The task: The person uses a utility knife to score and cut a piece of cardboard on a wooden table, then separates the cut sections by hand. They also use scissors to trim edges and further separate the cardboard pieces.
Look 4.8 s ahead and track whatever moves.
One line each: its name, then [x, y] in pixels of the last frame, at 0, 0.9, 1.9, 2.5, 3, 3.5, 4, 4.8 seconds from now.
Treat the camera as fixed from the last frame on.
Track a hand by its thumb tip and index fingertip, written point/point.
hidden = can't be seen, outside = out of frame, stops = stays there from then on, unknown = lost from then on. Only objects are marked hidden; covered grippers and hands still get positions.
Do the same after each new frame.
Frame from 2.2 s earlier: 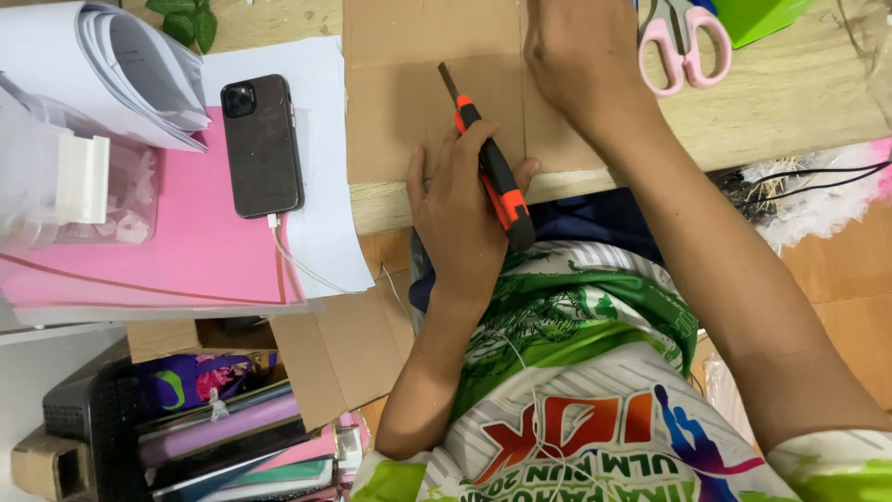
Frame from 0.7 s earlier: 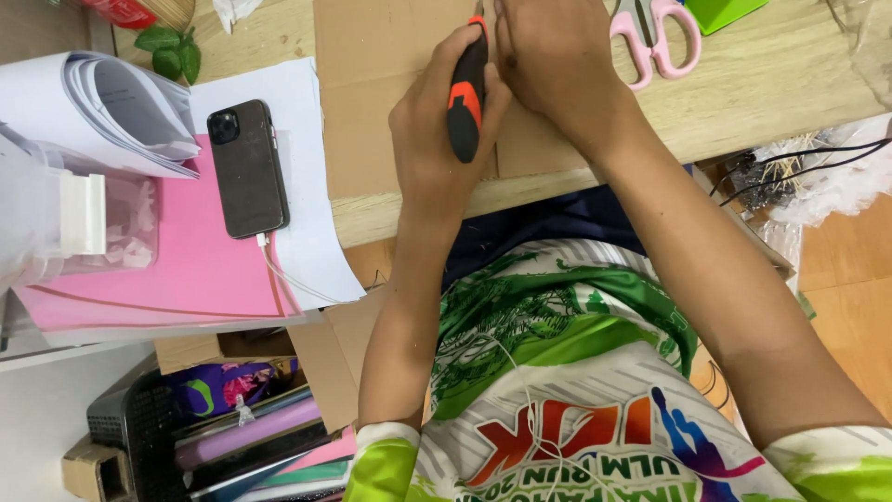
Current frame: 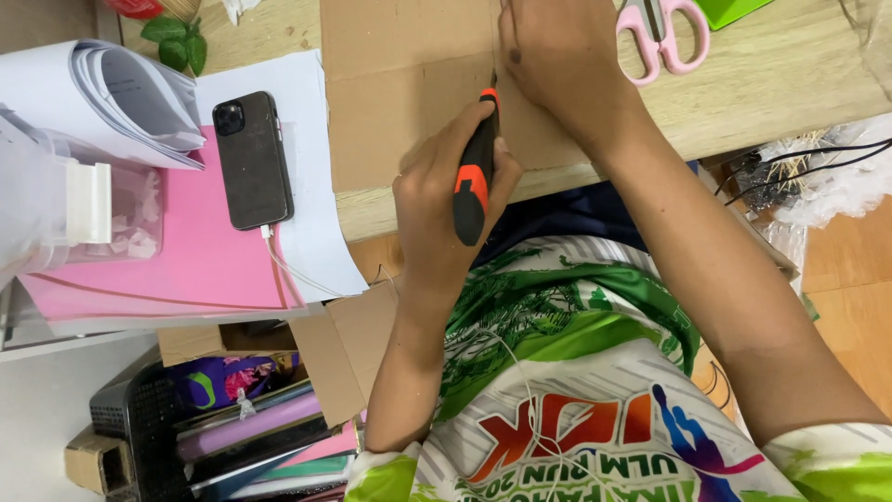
orange and black utility knife: [477, 160] [489, 248] [387, 189] outside outside stops
large scored cardboard sheet: [432, 70] [437, 66] [452, 77] [452, 77] [442, 71] [440, 172] [384, 144] [482, 118]
narrow cardboard strip: [537, 119] [534, 114] [577, 121] [578, 120] [580, 123] [562, 98] outside outside
left hand: [490, 142]/[488, 117] [506, 223]/[502, 201] [427, 195]/[448, 155] outside [481, 196]/[439, 109] [401, 234]/[455, 202] [386, 244]/[406, 236] [494, 216]/[517, 202]
right hand: outside/[530, 36] outside/[535, 39] [527, 67]/[529, 12] [531, 66]/[533, 14] [520, 77]/[532, 20] [519, 20]/outside outside [615, 132]/[587, 64]

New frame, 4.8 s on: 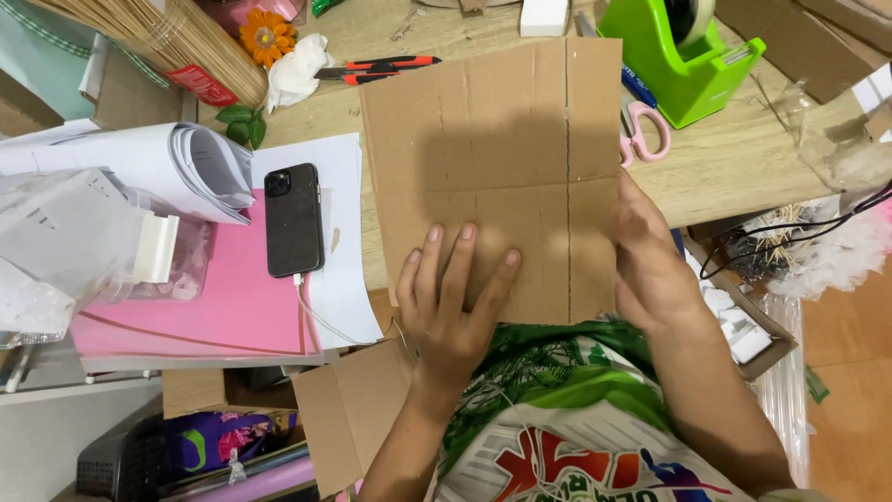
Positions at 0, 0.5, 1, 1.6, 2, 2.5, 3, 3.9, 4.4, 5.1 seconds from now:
large scored cardboard sheet: [495, 188] [510, 195] [539, 210] [554, 222] [543, 213] [559, 231] [564, 209] [551, 300] [581, 294] [544, 297]
left hand: [504, 267]/[523, 254] [517, 281]/[536, 265] [529, 285]/[553, 284] [516, 302]/[527, 275] [498, 284]/[507, 259] [514, 309]/[488, 261] [564, 326]/[513, 241] [552, 313]/[514, 242] [537, 289]/[534, 257] [505, 328]/[508, 268]
right hand: [599, 201]/[577, 151] [560, 243]/[555, 219] [616, 199]/[591, 163] [630, 225]/[579, 179] [650, 196]/[587, 166] [610, 201]/[562, 188] [609, 173]/[574, 156] [560, 321]/[527, 287] [554, 302]/[529, 276] [541, 301]/[524, 279]

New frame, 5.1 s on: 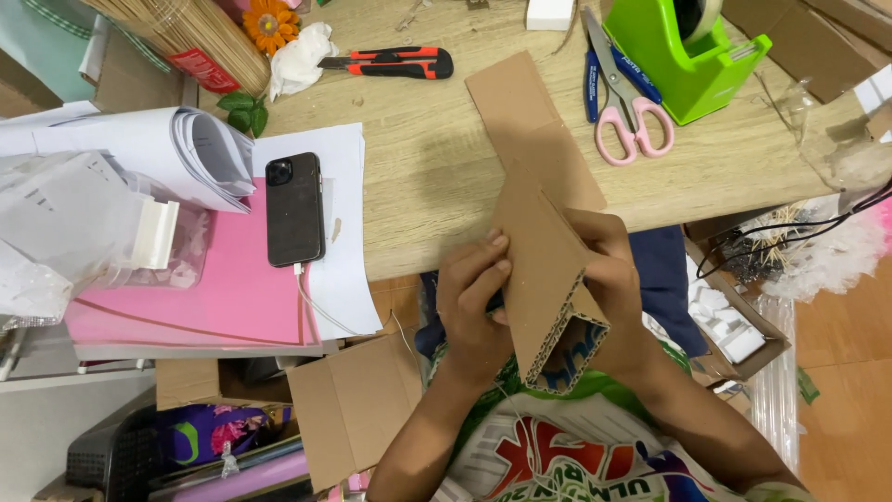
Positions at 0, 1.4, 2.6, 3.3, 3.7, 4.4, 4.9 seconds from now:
large scored cardboard sheet: [546, 286] [502, 256] [409, 240] [477, 202] [494, 185] [497, 171] [468, 175]
narrow cardboard strip: [535, 134] [535, 134] [517, 111] [508, 75] [511, 65] [513, 137] [514, 196]
left hand: [506, 317]/[509, 258] [451, 263]/[410, 208] [342, 252]/[290, 225] [421, 207]/[391, 181] [448, 195]/[434, 163] [449, 195]/[434, 165] [455, 182]/[442, 154]
right hand: [543, 290]/[527, 267] [590, 221]/[607, 176] [531, 180]/[529, 147] [470, 185]/[476, 157] [509, 83]/[533, 59] unknown

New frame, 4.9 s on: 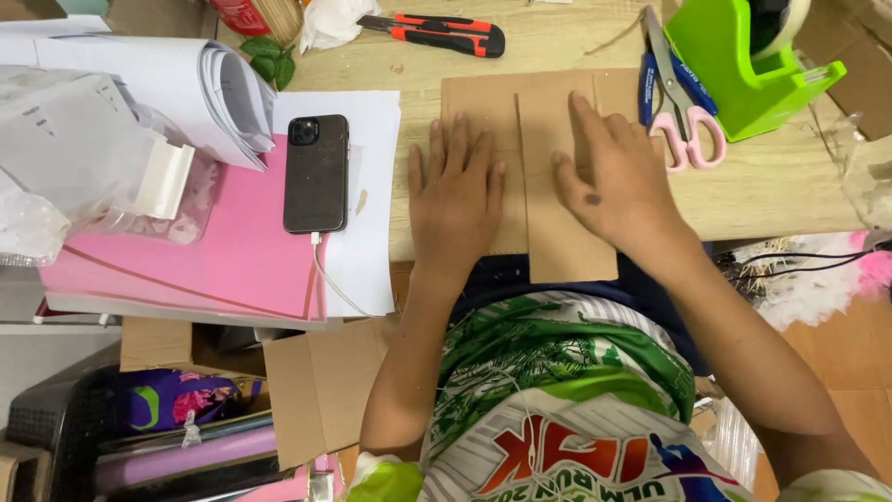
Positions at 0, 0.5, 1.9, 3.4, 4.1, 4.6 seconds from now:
orange and black utility knife: [436, 33] [436, 33] [436, 33] [436, 33] [435, 37] [438, 116]
large scored cardboard sheet: [513, 160] [489, 144] [479, 160] [528, 81] [533, 147] [533, 147]
narrow cardboard strip: [563, 188] [548, 176] hidden [536, 166] [535, 169] [532, 174]
left hand: [499, 165]/[487, 134] [517, 210]/[508, 180] [501, 244]/[512, 224] [504, 235]/[515, 220] [462, 5]/[455, 46] [451, 136]/[432, 80]
right hand: [559, 158]/[574, 96] [521, 113]/[524, 74] unknown

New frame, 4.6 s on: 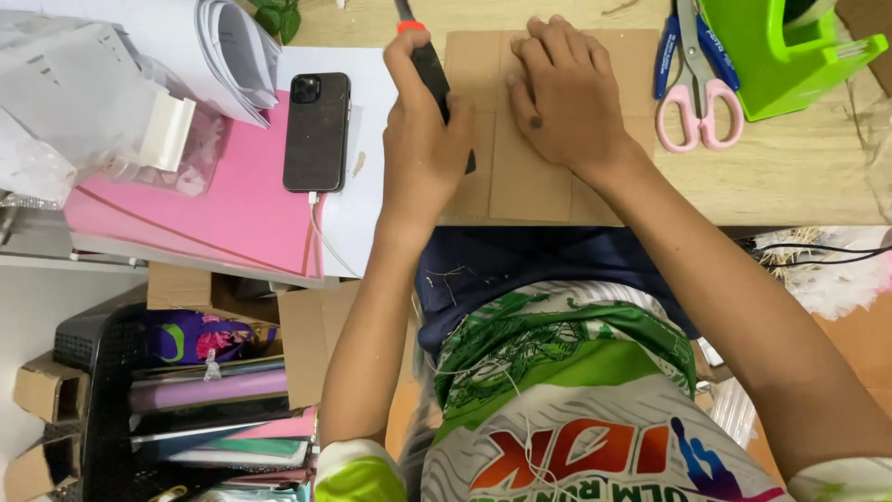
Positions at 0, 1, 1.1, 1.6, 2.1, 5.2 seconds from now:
orange and black utility knife: [432, 81] [494, 72] [494, 72] [499, 76] [499, 87] [490, 99]
left hand: [444, 103]/[428, 42] [502, 111]/[494, 60] [503, 112]/[494, 57] [514, 92]/[503, 77] [509, 95]/[496, 101] [496, 142]/[487, 107]
right hand: [516, 76]/[516, 44] [517, 73]/[518, 46] [517, 75]/[518, 46] [525, 91]/[521, 49] [518, 74]/[521, 53] [520, 69]/[531, 67]

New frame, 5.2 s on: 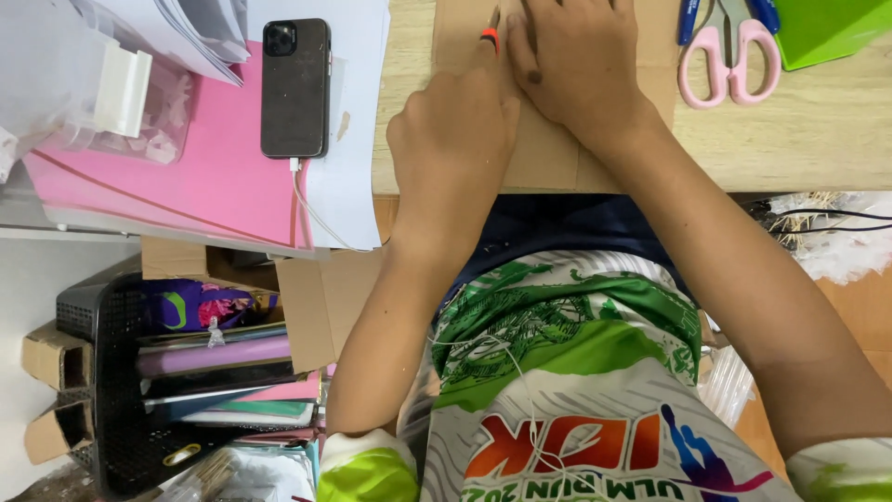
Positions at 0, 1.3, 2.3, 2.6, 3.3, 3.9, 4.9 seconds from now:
orange and black utility knife: [486, 50] [485, 15] [493, 23] [484, 78] [418, 205] [395, 47] [433, 2]
large scored cardboard sheet: [509, 91] [509, 91] [509, 91] [509, 91] [509, 91] [538, 195] [561, 172]
narrow cardboard strip: [541, 123] [536, 115] [541, 119] [541, 119] [546, 183] [550, 236] [567, 235]
left hand: [493, 101]/[483, 60] [482, 58]/[473, 24] [492, 73]/[486, 26] [489, 129]/[481, 75] [404, 248]/[404, 198] [413, 88]/[396, 73] [452, 25]/outside
right hand: [521, 14]/[533, 11] [526, 22]/[528, 0] [526, 12]/outside [515, 18]/[532, 13] unknown

